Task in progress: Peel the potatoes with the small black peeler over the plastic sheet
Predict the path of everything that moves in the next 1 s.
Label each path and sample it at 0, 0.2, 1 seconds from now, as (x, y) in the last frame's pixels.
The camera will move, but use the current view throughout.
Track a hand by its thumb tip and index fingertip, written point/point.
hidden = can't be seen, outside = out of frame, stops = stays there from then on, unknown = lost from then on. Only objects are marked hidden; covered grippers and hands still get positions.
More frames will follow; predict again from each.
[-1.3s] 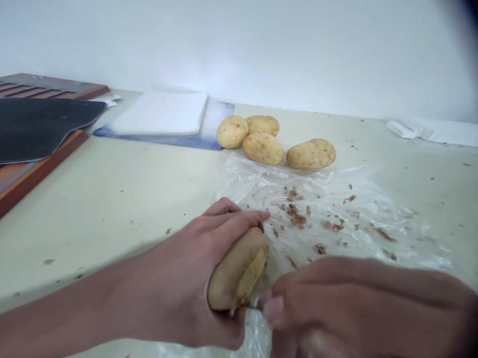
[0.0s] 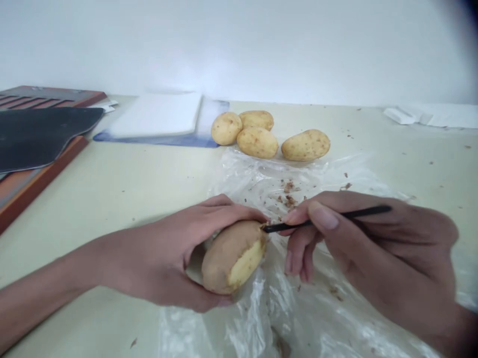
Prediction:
partly peeled brown potato: (234, 257) (224, 249) (226, 252)
small thin black peeler: (327, 218) (336, 226) (307, 272)
left hand: (233, 304)/(268, 223) (228, 292)/(262, 220) (224, 301)/(251, 231)
right hand: (314, 223)/(296, 224) (319, 222)/(300, 231) (278, 273)/(254, 276)

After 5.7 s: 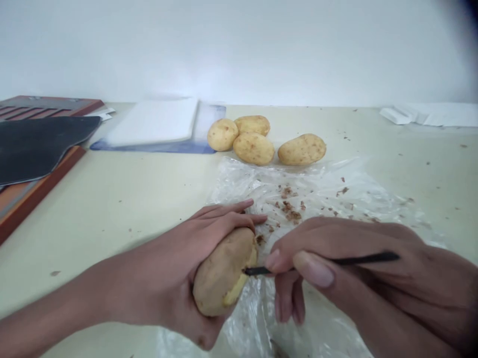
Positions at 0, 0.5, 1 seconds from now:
partly peeled brown potato: (225, 271) (235, 274) (231, 277)
small thin black peeler: (321, 264) (317, 313) (298, 270)
left hand: (211, 332)/(263, 224) (236, 354)/(265, 218) (225, 352)/(267, 224)
right hand: (286, 258)/(266, 284) (259, 307)/(255, 332) (280, 265)/(258, 289)

